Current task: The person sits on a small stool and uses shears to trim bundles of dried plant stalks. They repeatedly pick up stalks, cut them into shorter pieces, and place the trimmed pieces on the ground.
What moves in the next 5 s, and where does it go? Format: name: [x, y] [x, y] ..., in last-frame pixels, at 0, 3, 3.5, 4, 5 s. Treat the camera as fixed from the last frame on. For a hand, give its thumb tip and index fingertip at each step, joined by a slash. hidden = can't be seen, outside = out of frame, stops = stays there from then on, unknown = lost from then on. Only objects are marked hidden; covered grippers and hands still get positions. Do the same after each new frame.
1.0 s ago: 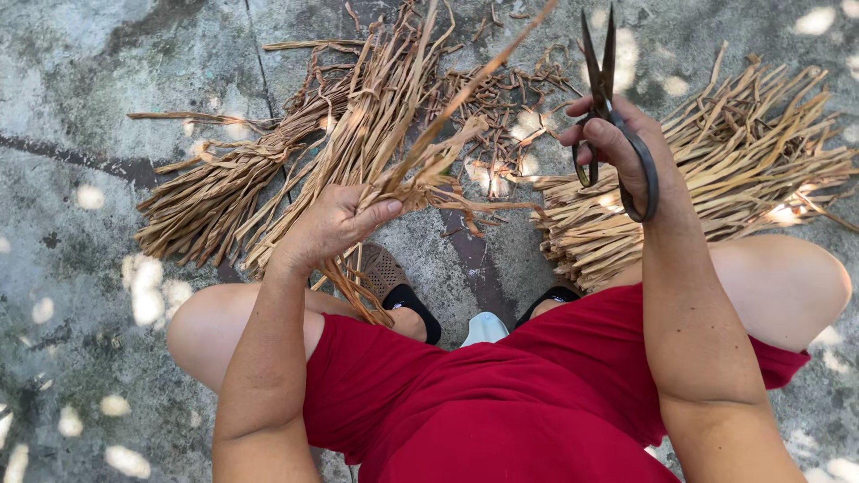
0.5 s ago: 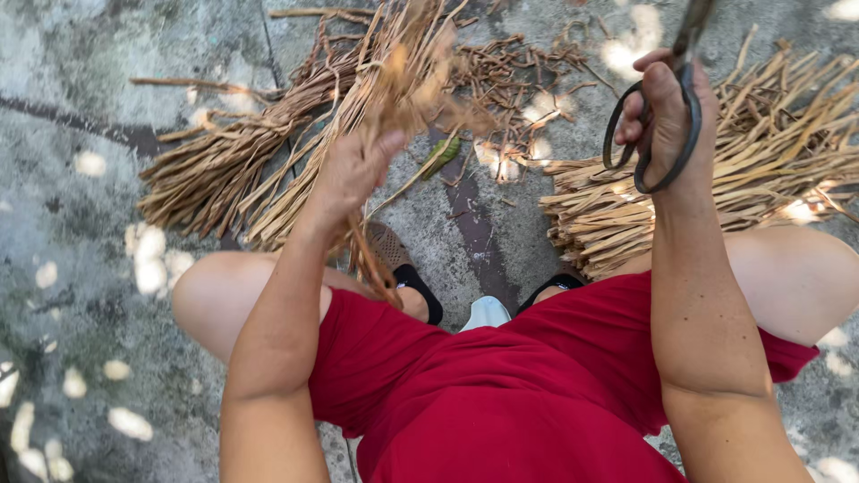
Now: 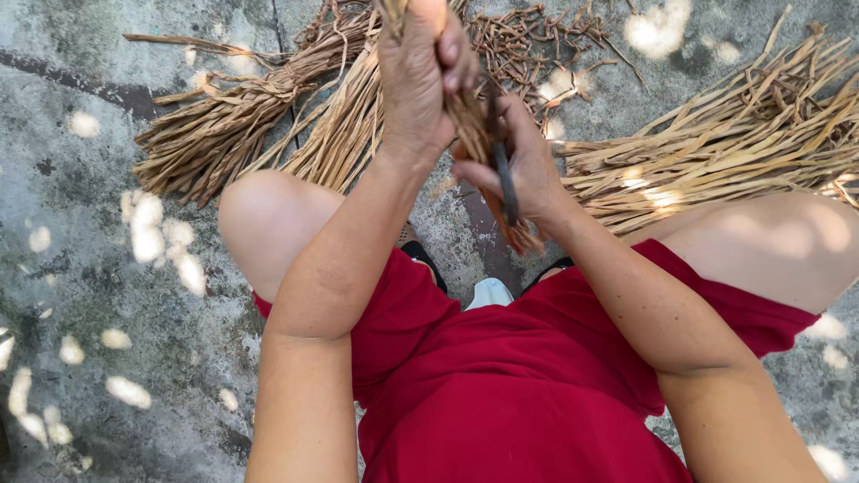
black metal shears: [499, 148] hidden hidden [778, 116] [718, 69]
bunch of dried stalks: hidden [365, 162] [372, 134] [366, 76] [403, 71]
left hand: [425, 4]/[446, 42] [403, 204]/[361, 147] [388, 153]/[374, 126] [390, 67]/[383, 58] [453, 88]/[449, 76]

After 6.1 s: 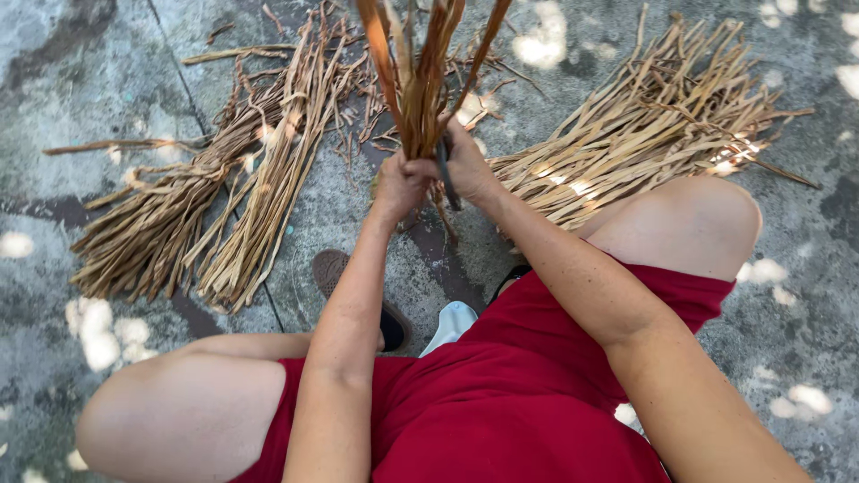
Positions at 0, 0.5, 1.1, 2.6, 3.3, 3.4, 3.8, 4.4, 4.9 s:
black metal shears: [444, 168] [433, 141] [431, 237] [473, 122] [486, 112] [487, 112] [540, 81] [497, 106] [478, 127]
bunch of dried stalks: [419, 114] [379, 121] [330, 113] [391, 96] [381, 95] [380, 94] [385, 94] [381, 95] [398, 101]
left hand: [431, 163]/[429, 152] [374, 75]/[380, 74] [282, 17]/[311, 5] [408, 96]/[354, 14] [420, 112]/[353, 36] [437, 122]/[366, 34] [422, 113]/[367, 40] [401, 102]/[366, 56] [413, 113]/[382, 60]
right hand: [400, 169]/[414, 125] [405, 190]/[412, 126] [392, 253]/[387, 216] [457, 160]/[472, 99] [468, 152]/[484, 97] [469, 150]/[481, 97] [499, 108]/[517, 66] [475, 147]/[495, 94] [460, 161]/[478, 106]

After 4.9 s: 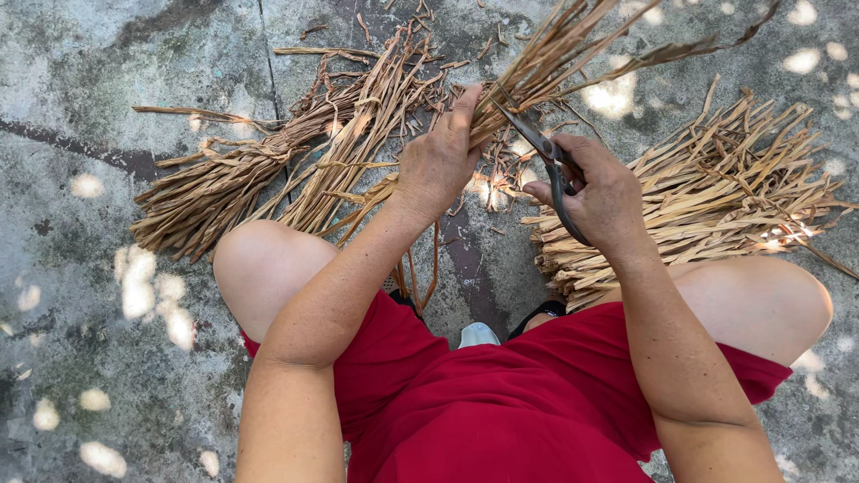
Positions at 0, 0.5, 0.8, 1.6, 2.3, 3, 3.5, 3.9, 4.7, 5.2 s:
black metal shears: [550, 161] [603, 133] [555, 161] [507, 161] [516, 160] [536, 148] [542, 146] [562, 137] [525, 160] [550, 161]
bunch of dried stalks: [476, 123] [445, 109] [424, 116] [400, 126] [418, 128] [413, 128] [419, 136] [407, 129] [408, 129] [379, 133]
left hand: [488, 137]/[472, 84] [461, 108]/[467, 103] [442, 107]/[444, 107] [428, 115]/[421, 108] [428, 108]/[442, 108] [433, 123]/[430, 111] [446, 136]/[444, 121] [433, 128]/[429, 113] [434, 132]/[431, 118] [396, 126]/[394, 124]
right hand: [526, 189]/[555, 142] [565, 150]/[580, 132] [524, 178]/[543, 147] [484, 191]/[504, 149] [490, 186]/[508, 149] [505, 178]/[530, 139] [512, 168]/[528, 143] [529, 162]/[544, 141] [498, 185]/[513, 161] [522, 174]/[531, 158]

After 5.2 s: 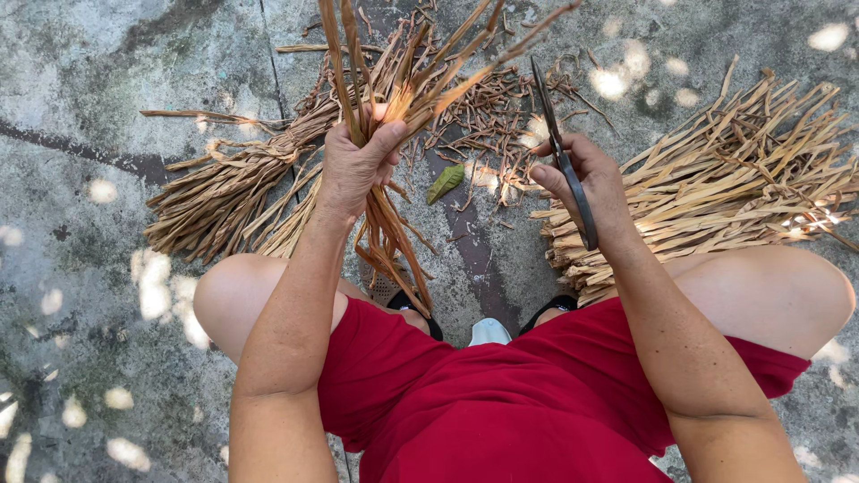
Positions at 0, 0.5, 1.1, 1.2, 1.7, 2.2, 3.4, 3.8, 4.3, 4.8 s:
black metal shears: [560, 154] [541, 177] [527, 181] [526, 181] [536, 168] [574, 138] [591, 132] [610, 127] [617, 138] [575, 145]
bunch of dried stalks: [383, 131] [384, 135] [384, 136] [383, 137] [385, 137] [382, 150] [397, 154] [421, 163] [421, 163] [431, 160]
left hand: [400, 124]/[398, 122] [408, 131]/[401, 133] [414, 132]/[410, 128] [418, 139]/[415, 131] [414, 137]/[411, 132] [408, 150]/[406, 145] [427, 168]/[423, 167] [439, 184]/[438, 182] [439, 167]/[433, 180] [434, 162]/[441, 171]
right hand: [530, 169]/[540, 152] [512, 195]/[524, 170] [501, 205]/[510, 179] [500, 204]/[510, 180] [511, 189]/[518, 177] [549, 147]/[550, 139] [555, 149]/[569, 133] [568, 141]/[586, 116] [571, 147]/[588, 123] [538, 165]/[558, 134]

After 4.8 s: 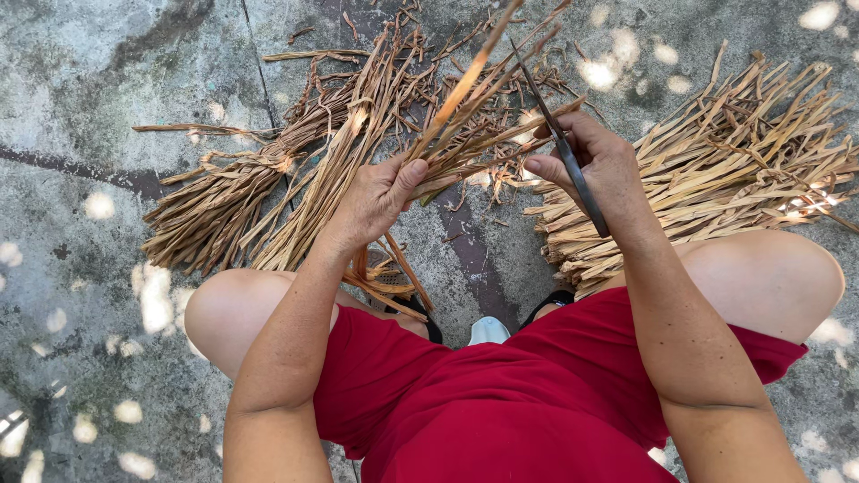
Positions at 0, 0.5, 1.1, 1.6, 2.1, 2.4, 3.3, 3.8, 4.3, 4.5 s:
black metal shears: [561, 141] [591, 124] [604, 161] outside outside outside [707, 186] [653, 135] [651, 128] [655, 127]
bunch of dried stalks: [419, 164] [389, 132] [577, 144] [747, 255] [703, 232] [670, 229] hidden hidden hidden hidden
bunch of dried stalks: hidden hidden hidden hidden hidden hidden [334, 204] [354, 211] [308, 196] [312, 195]
left hand: [421, 165]/[430, 173] [419, 134]/[409, 117] [589, 169]/[583, 71] [710, 303]/[730, 256] [681, 263]/[669, 228] [622, 277]/[639, 233] [336, 217]/[317, 191] [338, 233]/[333, 220] [321, 203]/[309, 194] [320, 203]/[316, 205]
right hand: [525, 163]/[544, 131] [539, 161]/[560, 113] [531, 170]/[561, 131] outside outside outside [680, 167]/[697, 146] [610, 140]/[627, 114] [606, 128]/[624, 100] [609, 128]/[628, 99]

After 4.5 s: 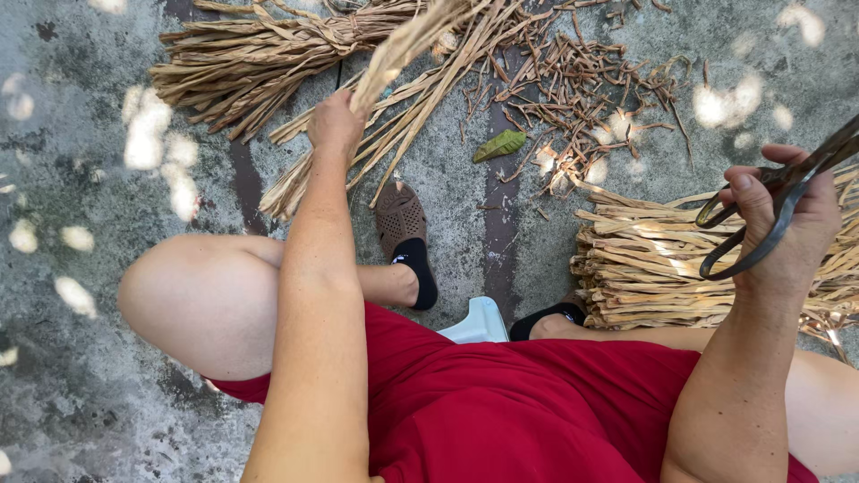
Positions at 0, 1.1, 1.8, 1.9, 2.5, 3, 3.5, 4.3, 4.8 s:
black metal shears: [785, 195] [777, 190] [678, 143] [672, 129] [624, 163] [682, 137] [626, 160] [686, 148] [678, 161]
bunch of dried stalks: [362, 94] [362, 91] [488, 57] [514, 69] [589, 115] [554, 79] [581, 120] [509, 78] hidden
left hand: [369, 106]/[363, 107] [384, 57]/[378, 43] [515, 88]/[518, 58] [542, 108]/[547, 76] [586, 162]/[595, 123] [577, 119]/[587, 93] [577, 176]/[580, 121] outside/[523, 14] unknown
right hand: [736, 174]/[773, 153] [723, 181]/[755, 163] [629, 152]/[660, 115] [625, 140]/[660, 97] [593, 145]/[615, 115] [644, 154]/[660, 126] [590, 148]/[607, 127] [642, 149]/[668, 117] [651, 163]/[658, 145]

